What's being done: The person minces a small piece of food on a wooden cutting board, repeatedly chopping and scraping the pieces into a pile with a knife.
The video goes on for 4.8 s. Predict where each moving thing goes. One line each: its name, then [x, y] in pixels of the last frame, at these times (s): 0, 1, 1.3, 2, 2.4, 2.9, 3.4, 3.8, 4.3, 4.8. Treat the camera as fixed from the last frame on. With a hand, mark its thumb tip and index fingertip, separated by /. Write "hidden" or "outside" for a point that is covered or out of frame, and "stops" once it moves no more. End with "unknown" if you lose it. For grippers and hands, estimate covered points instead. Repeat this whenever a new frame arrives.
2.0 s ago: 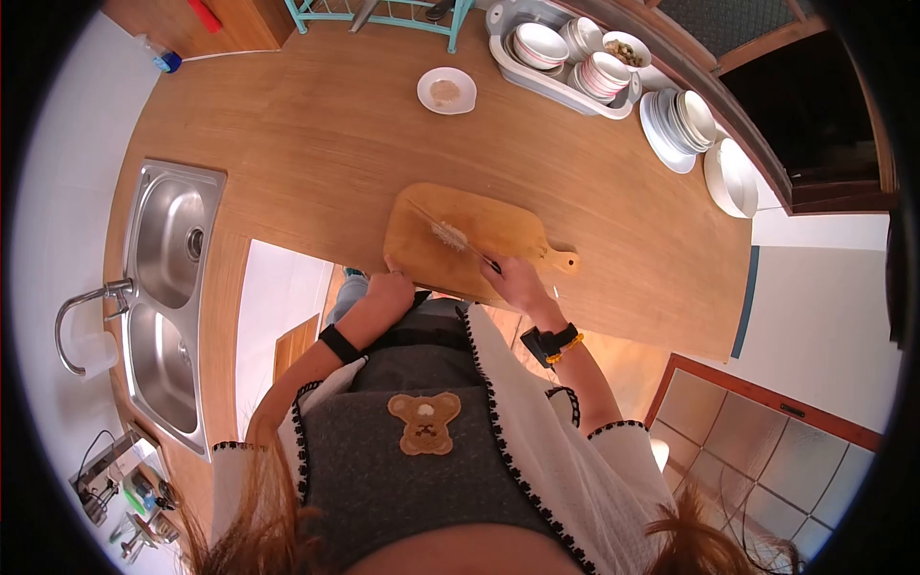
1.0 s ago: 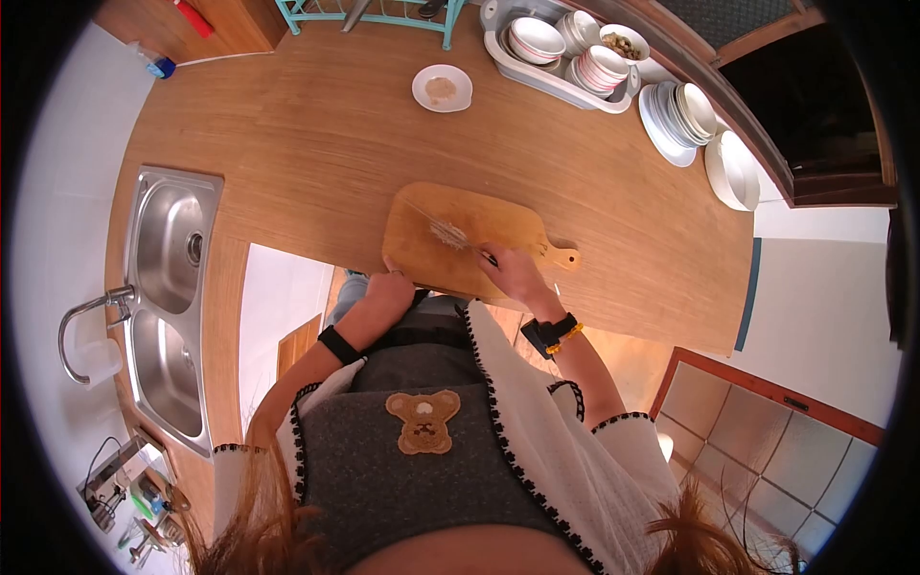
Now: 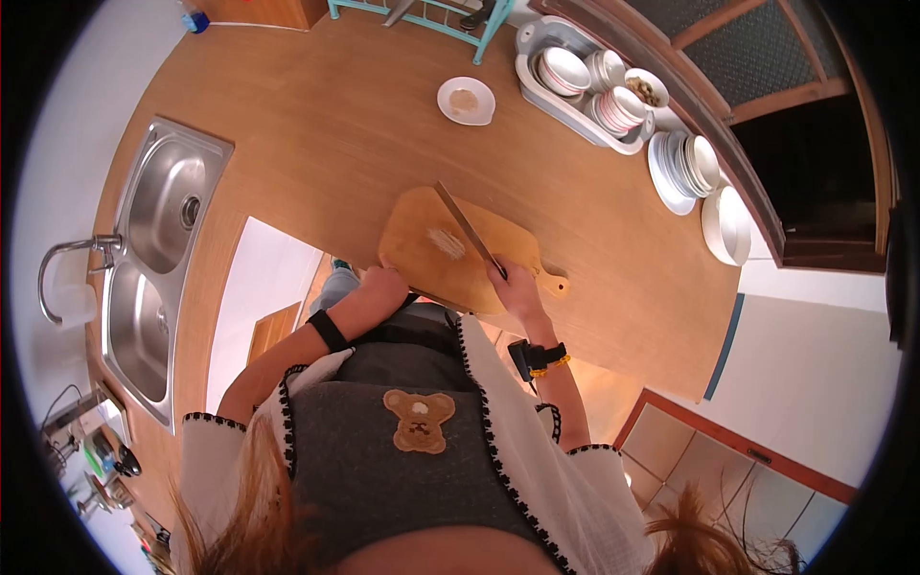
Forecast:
kitchen knife with black handle: [469, 230] [454, 246] [446, 241] [451, 236] [450, 238] [446, 239] [442, 238] [439, 240] [441, 245] [442, 248]
right hand: [488, 267]/[488, 261] [478, 279]/[480, 269] [472, 272]/[474, 265] [474, 269]/[475, 263] [474, 269]/[476, 263] [472, 268]/[473, 263] [470, 270]/[473, 262] stops

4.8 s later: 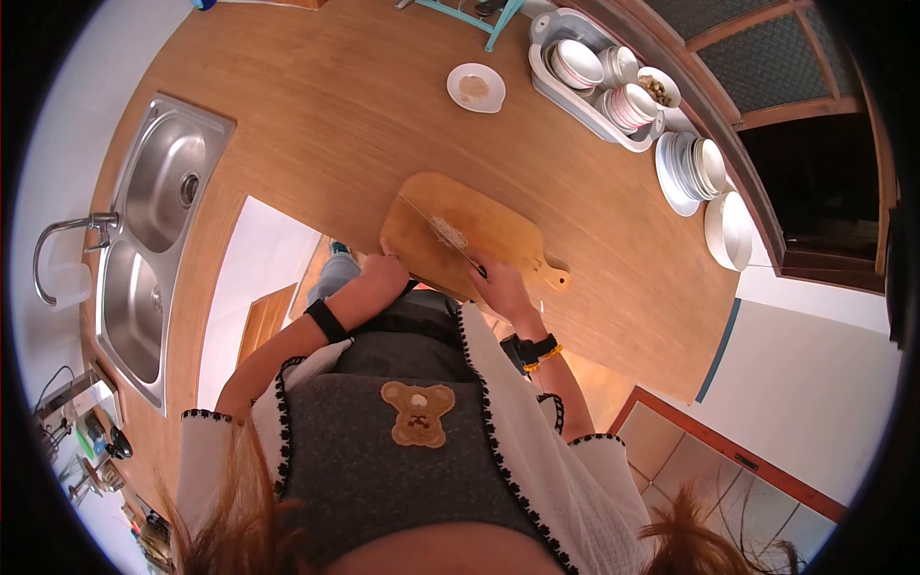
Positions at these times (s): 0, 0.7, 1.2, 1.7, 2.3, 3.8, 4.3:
kitchen knife with black handle: [444, 236] [442, 237] [445, 231] [451, 228] [450, 225] [464, 228] [458, 230]
left hand: [396, 283]/[389, 265] [396, 282]/[390, 254] [395, 279]/[391, 243] [395, 278]/[392, 245] [392, 276]/[388, 253] [396, 273]/[396, 254] [396, 275]/[396, 253]

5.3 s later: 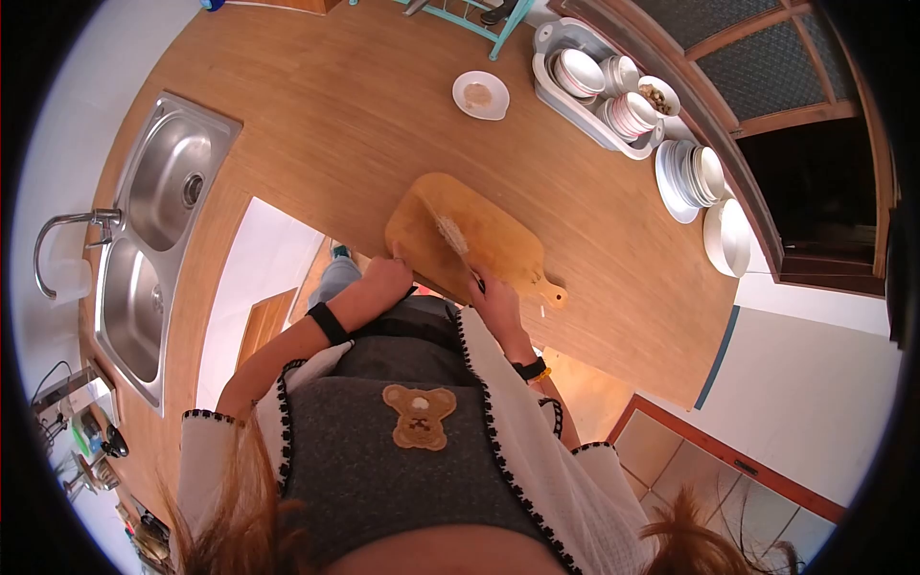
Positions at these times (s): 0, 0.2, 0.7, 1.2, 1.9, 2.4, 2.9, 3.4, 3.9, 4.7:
kitchen knife with black handle: [451, 243] [453, 243] [464, 238] [460, 239] [468, 236] [468, 241] [462, 247] [465, 245] [469, 243] [472, 247]

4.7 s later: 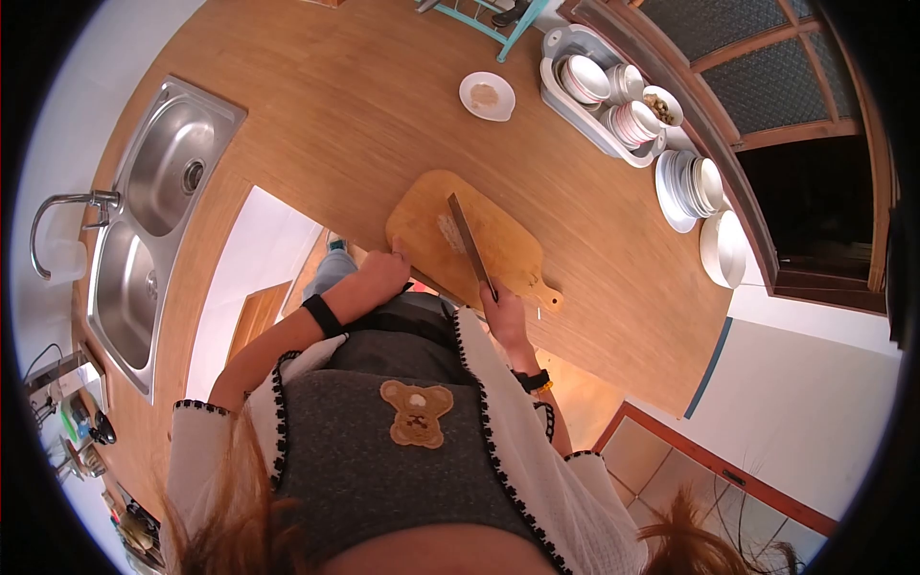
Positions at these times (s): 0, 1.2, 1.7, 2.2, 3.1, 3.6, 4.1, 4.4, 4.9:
kitchen knife with black handle: [473, 246] [465, 248] [465, 249] [463, 251] [454, 249] [451, 251] [448, 251] [447, 252] [454, 246]
right hand: [487, 285]/[488, 279] [484, 287]/[485, 280] [482, 287]/[483, 277] [479, 287]/[481, 278] [475, 289]/[477, 275] [471, 288]/[473, 276] [468, 291]/[471, 280] [467, 290]/[468, 280] [473, 286]/[472, 275]

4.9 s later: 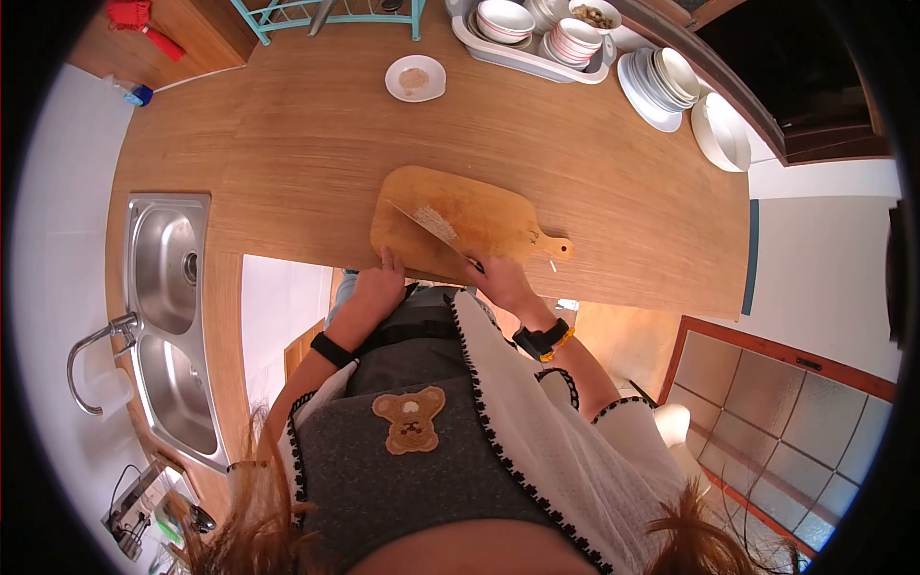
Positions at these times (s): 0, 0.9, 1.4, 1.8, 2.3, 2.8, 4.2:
kitchen knife with black handle: [437, 236] [444, 233] [448, 229] [450, 227] [458, 230] [480, 220] [445, 234]
right hand: [469, 266]/[466, 256] [473, 262]/[472, 252] [477, 263]/[477, 252] [478, 261]/[478, 256] [485, 261]/[487, 255] [499, 257]/[501, 258] [474, 266]/[476, 258]

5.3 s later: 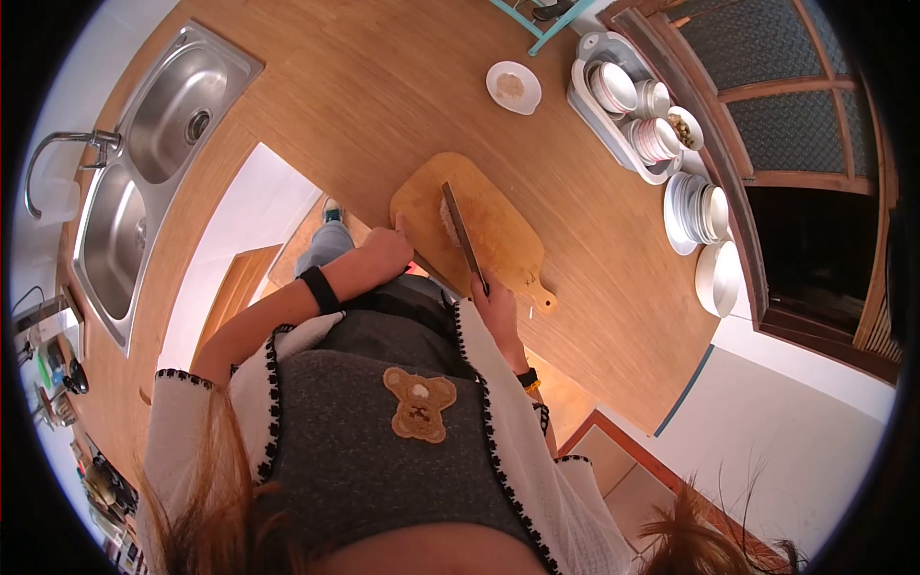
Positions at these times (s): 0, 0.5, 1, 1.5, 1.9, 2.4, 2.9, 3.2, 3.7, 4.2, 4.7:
kitchen knife with black handle: [464, 237] [463, 236] [458, 238] [456, 240] [447, 246] [460, 238] [459, 236] [457, 239] [465, 237] [472, 235] [479, 235]

